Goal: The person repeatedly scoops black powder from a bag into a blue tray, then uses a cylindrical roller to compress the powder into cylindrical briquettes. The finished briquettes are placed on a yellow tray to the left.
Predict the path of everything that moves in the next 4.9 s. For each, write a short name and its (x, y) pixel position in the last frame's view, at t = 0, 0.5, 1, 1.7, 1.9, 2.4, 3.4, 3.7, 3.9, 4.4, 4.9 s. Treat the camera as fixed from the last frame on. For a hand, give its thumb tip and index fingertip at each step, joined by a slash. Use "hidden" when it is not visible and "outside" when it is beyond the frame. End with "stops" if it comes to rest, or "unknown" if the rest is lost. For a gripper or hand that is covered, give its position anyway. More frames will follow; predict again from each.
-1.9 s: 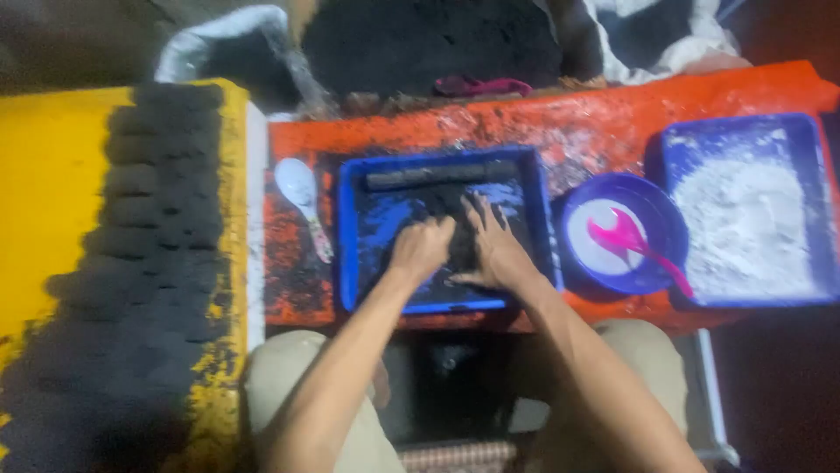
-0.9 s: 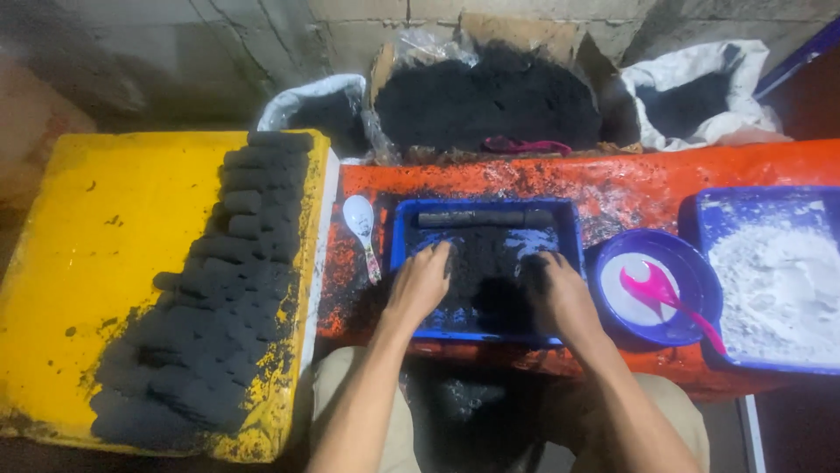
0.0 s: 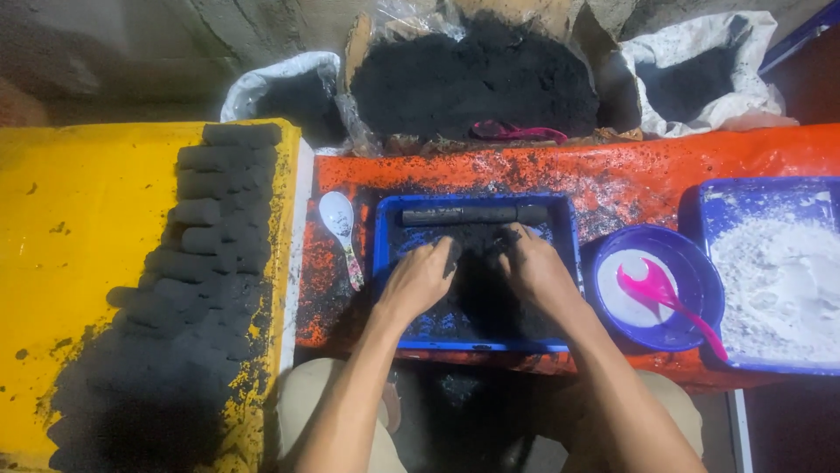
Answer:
black powder mixture: (476, 276) (479, 276) (481, 277) (483, 275) (485, 275) (484, 278) (458, 284) (466, 286) (467, 280) (491, 279) (496, 280)
left hand: (449, 267)/(452, 252) (447, 265)/(451, 241) (459, 255)/(460, 264) (457, 252)/(462, 262) (467, 256)/(470, 260) (462, 252)/(463, 261) (433, 266)/(439, 245) (442, 271)/(444, 268) (445, 317)/(428, 251) (537, 319)/(511, 287) (501, 285)/(493, 288)
right hand: (500, 259)/(504, 236) (502, 241)/(509, 241) (507, 243)/(510, 252) (508, 243)/(513, 252) (504, 252)/(506, 242) (515, 255)/(516, 249) (462, 283)/(463, 267) (483, 274)/(478, 249) (496, 265)/(491, 241) (511, 237)/(512, 225) (507, 240)/(509, 223)

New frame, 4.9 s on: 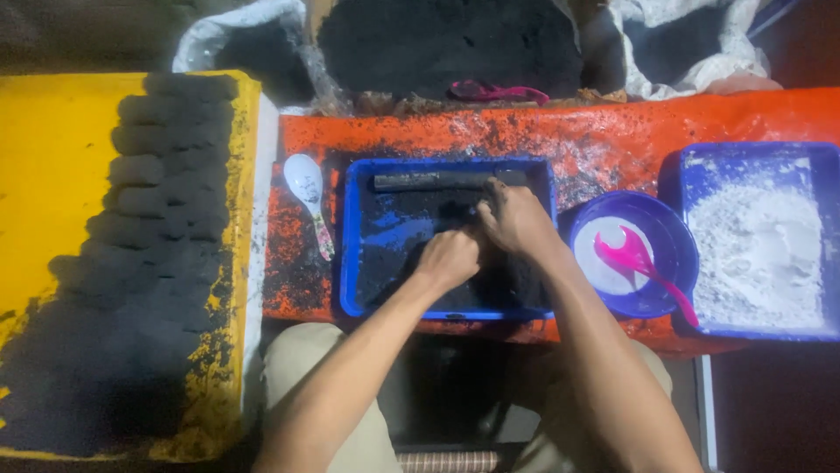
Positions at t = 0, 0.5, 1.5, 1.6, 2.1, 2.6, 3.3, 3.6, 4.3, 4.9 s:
black powder mixture: (472, 250) (457, 248) (452, 249) (453, 249) (454, 248) (455, 248) (445, 244) (443, 246) (450, 252) (450, 250)
left hand: (477, 256)/(469, 258) (428, 227)/(436, 202) (420, 219)/(424, 193) (423, 219)/(426, 193) (415, 223)/(423, 204) (424, 232)/(435, 216) (441, 288)/(433, 204) (456, 281)/(439, 210) (412, 258)/(426, 225) (423, 234)/(428, 227)
right hand: (483, 207)/(487, 190) (476, 212)/(476, 200) (473, 188)/(475, 194) (473, 191)/(474, 188) (477, 200)/(483, 202) (466, 227)/(475, 199) (448, 290)/(450, 206) (443, 265)/(443, 217) (466, 245)/(463, 211) (461, 225)/(467, 207)

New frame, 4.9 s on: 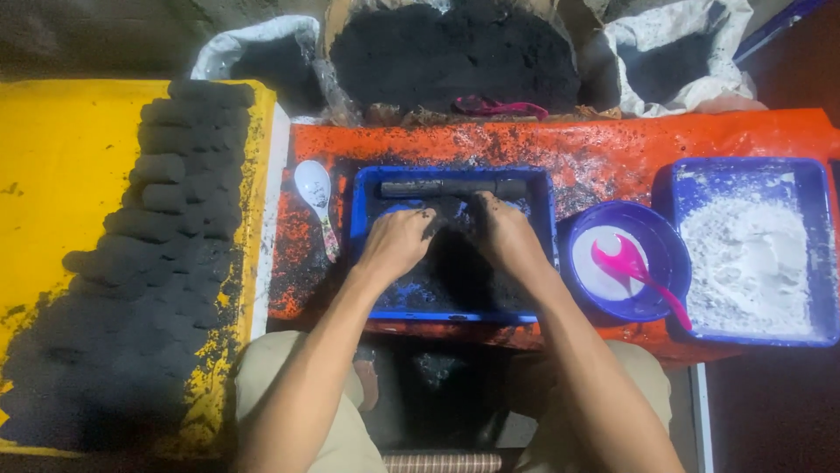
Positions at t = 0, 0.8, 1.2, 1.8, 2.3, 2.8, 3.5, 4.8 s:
left hand: (429, 233)/(434, 227) (419, 226)/(431, 199) (432, 231)/(437, 204) (434, 228)/(433, 220) (424, 250)/(442, 234) (436, 250)/(440, 231) (427, 237)/(433, 210) (446, 308)/(419, 283)
right hand: (465, 225)/(472, 207) (474, 216)/(482, 200) (474, 223)/(480, 193) (475, 217)/(478, 204) (501, 258)/(498, 236) (485, 244)/(496, 243) (502, 225)/(501, 209) (475, 303)/(495, 272)

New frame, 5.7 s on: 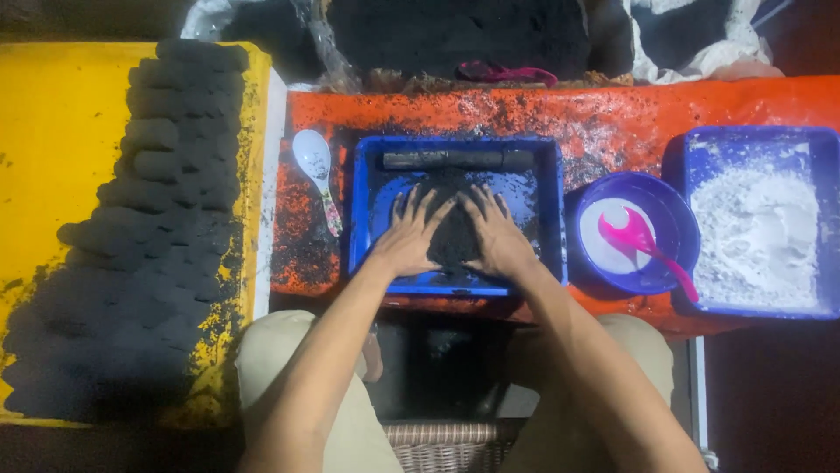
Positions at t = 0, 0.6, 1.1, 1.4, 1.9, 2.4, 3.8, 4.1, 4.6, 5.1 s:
left hand: (440, 271)/(454, 201) (430, 238)/(442, 209) (429, 221)/(438, 200) (428, 210)/(433, 187) (432, 201)/(437, 182) (427, 191)/(426, 201) (426, 199)/(437, 191) (432, 214)/(430, 208) (426, 220)/(422, 206) (418, 227)/(411, 212)
right hand: (463, 269)/(461, 197) (479, 229)/(470, 192) (486, 208)/(486, 178) (489, 203)/(493, 178) (479, 209)/(485, 163) (491, 188)/(494, 181) (493, 198)/(491, 198) (502, 176)/(504, 193) (492, 198)/(494, 177) (501, 211)/(506, 181)

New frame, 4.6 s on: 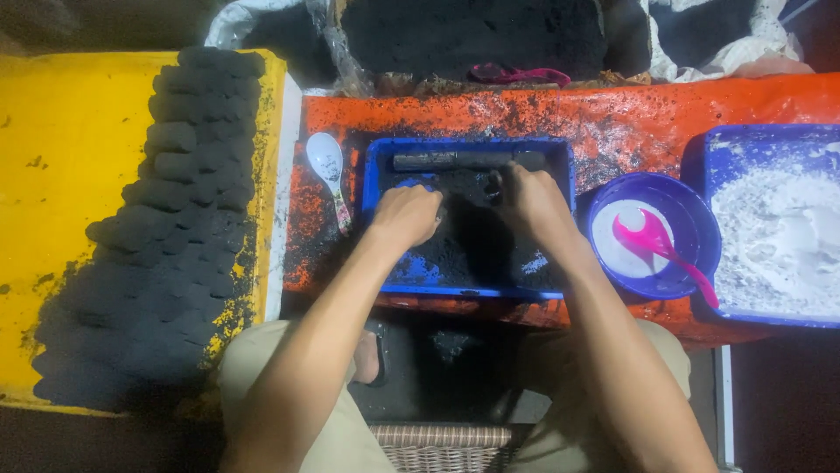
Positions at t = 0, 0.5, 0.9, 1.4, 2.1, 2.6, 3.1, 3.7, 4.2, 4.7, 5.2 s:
left hand: (435, 219)/(431, 206) (426, 227)/(421, 212) (442, 256)/(431, 194) (446, 249)/(454, 210) (437, 203)/(447, 182) (429, 192)/(439, 178) (444, 192)/(445, 191) (454, 190)/(445, 194) (431, 188)/(441, 180) (443, 201)/(439, 192) (432, 202)/(431, 194)
right hand: (500, 197)/(502, 176) (509, 211)/(515, 181) (479, 232)/(499, 185) (479, 234)/(470, 208) (495, 198)/(502, 169) (501, 177)/(506, 173) (490, 197)/(493, 160) (494, 189)/(501, 173) (474, 268)/(456, 208) (476, 239)/(476, 240) (497, 217)/(493, 192)

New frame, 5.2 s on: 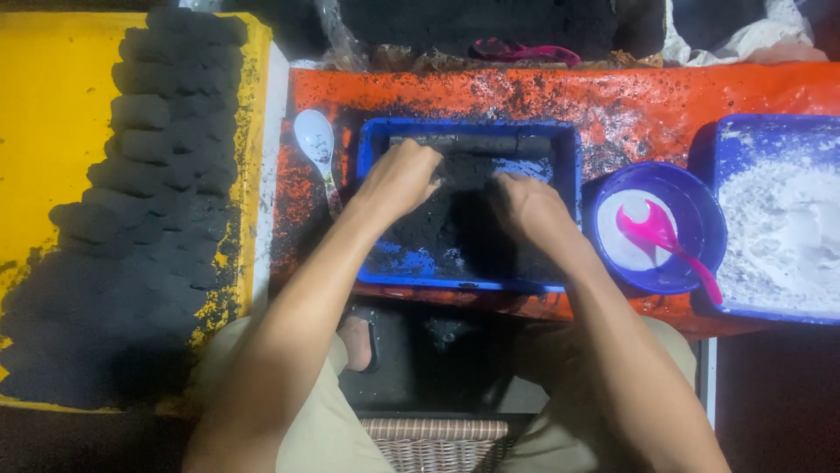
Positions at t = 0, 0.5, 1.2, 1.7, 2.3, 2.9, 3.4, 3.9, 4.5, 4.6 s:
left hand: (433, 190)/(432, 181) (444, 237)/(440, 220) (449, 208)/(443, 203) (439, 192)/(442, 180) (431, 192)/(432, 187) (438, 249)/(412, 178) (474, 247)/(452, 167) (468, 234)/(469, 172) (460, 210)/(464, 189) (456, 204)/(468, 176)
right hand: (501, 206)/(496, 180) (509, 184)/(513, 173) (508, 183)/(510, 184) (499, 192)/(502, 181) (491, 204)/(492, 202) (509, 176)/(511, 176) (524, 211)/(529, 208) (460, 242)/(474, 175) (487, 206)/(490, 178) (487, 204)/(491, 173)

